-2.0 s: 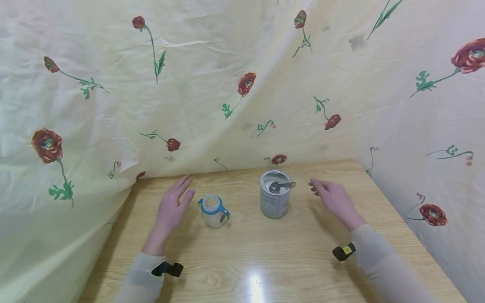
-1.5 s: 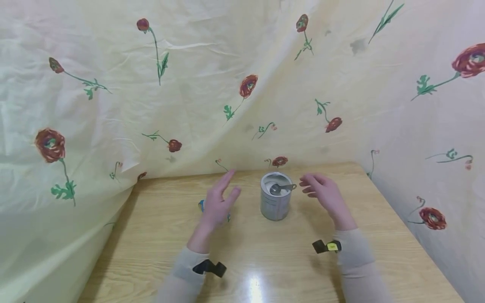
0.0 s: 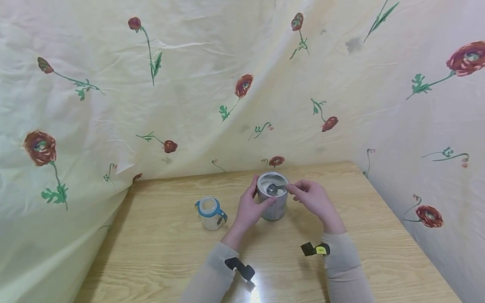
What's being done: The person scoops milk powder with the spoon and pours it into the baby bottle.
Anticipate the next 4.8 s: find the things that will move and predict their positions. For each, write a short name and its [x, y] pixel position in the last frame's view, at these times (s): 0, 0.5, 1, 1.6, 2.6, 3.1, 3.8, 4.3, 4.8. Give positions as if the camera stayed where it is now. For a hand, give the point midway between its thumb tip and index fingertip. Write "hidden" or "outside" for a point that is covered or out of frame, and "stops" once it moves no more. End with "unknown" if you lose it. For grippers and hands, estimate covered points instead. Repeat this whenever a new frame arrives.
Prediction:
grey measuring spoon: [279, 189] [280, 188] [279, 184] [279, 185] [276, 188] [283, 186] [284, 181] stops
right hand: [296, 188] [296, 186] [293, 182] [291, 185] [290, 185] [305, 184] stops

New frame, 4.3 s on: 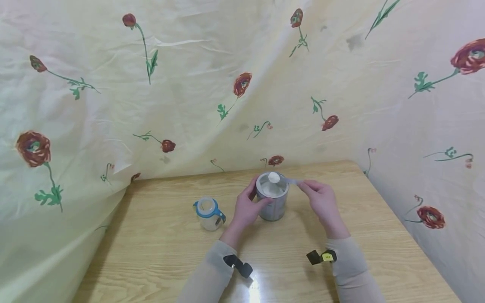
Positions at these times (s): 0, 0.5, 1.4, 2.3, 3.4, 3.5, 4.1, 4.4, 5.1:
grey measuring spoon: [284, 180] [283, 181] [283, 179] [281, 185] [279, 184] [280, 183] [278, 182] [271, 183] [258, 188]
left hand: [273, 186] [272, 186] [272, 186] [272, 186] [270, 186] [268, 187] [212, 190] [205, 198] [211, 206]
right hand: [307, 182] [306, 182] [307, 180] [303, 185] [300, 186] [301, 186] [301, 185] [295, 185] [283, 190]

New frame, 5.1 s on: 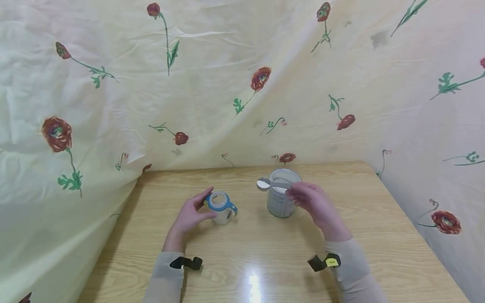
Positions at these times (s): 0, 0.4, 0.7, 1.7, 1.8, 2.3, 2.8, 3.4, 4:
grey measuring spoon: [273, 184] [263, 188] [251, 190] [228, 194] [228, 194] [227, 194] [225, 197] stops
right hand: [298, 188] [288, 192] [274, 195] [249, 196] [249, 195] [247, 196] [243, 200] [241, 200] [239, 203]

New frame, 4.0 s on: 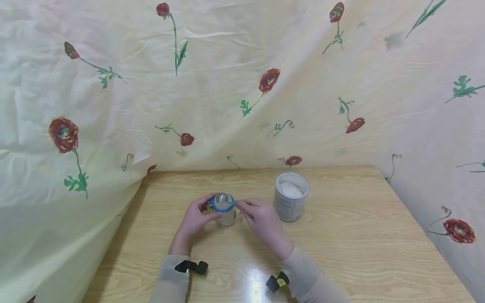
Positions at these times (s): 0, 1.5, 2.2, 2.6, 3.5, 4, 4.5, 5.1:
grey measuring spoon: [228, 200] [228, 201] [230, 201] [229, 200] [266, 185] [293, 181] [300, 179] [304, 178]
left hand: [228, 203] [228, 203] [227, 203] [228, 202] [229, 183] [255, 185] [278, 186] [291, 185]
right hand: [245, 206] [245, 208] [247, 206] [249, 204] [290, 189] [318, 184] [326, 181] [325, 178]

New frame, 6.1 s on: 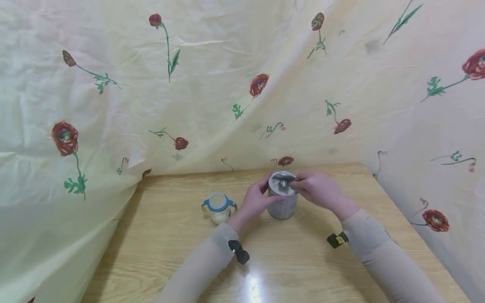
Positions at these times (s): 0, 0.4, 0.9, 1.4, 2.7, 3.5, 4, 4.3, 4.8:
grey measuring spoon: [288, 183] [287, 191] [290, 192] [293, 188] [293, 181] stops
right hand: [300, 188] [297, 192] [299, 191] [314, 183] stops

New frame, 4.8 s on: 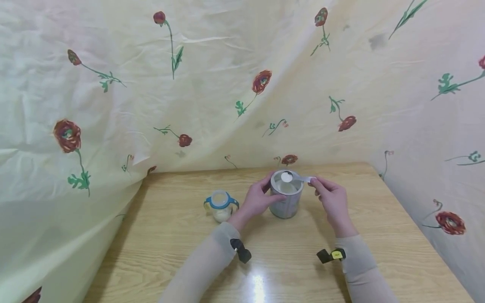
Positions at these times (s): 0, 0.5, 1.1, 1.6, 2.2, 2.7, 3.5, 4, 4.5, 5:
grey measuring spoon: [296, 178] [297, 178] [296, 179] [295, 178] [291, 173] [277, 172] [236, 185] [232, 185] [233, 188] [231, 190]
left hand: [289, 182] [289, 182] [288, 182] [285, 182] [261, 177] [229, 183] [222, 198] stops
right hand: [319, 178] [318, 179] [318, 180] [318, 180] [314, 177] [301, 175] [260, 188] [253, 186] stops

